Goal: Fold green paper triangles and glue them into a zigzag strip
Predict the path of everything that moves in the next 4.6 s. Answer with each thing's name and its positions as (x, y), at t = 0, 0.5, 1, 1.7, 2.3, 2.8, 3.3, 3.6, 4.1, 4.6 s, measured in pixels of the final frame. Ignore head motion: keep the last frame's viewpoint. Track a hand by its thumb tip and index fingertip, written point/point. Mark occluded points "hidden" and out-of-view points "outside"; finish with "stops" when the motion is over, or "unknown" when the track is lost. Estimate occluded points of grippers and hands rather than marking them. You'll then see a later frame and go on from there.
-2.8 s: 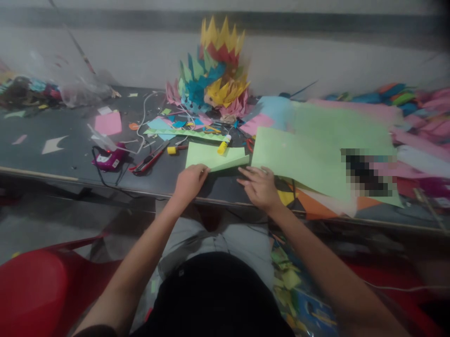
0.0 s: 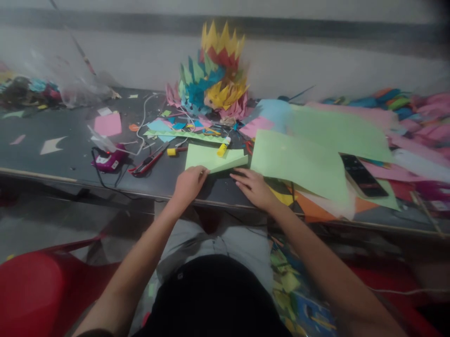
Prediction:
right hand: (235, 183)/(227, 178) (226, 180)/(225, 183) (233, 179)/(233, 184) (235, 178)/(232, 179) (233, 188)/(226, 184) (235, 188)/(229, 187) (236, 191)/(228, 189) (235, 192)/(228, 190) (233, 192)/(224, 186) (230, 197)/(220, 192)

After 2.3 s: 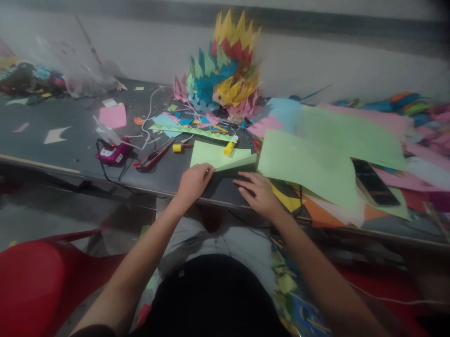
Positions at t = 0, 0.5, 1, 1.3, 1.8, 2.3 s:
right hand: (240, 189)/(232, 183) (241, 189)/(234, 187) (242, 191)/(233, 190) (241, 192)/(234, 190) (239, 193)/(230, 186) (235, 198)/(226, 191)

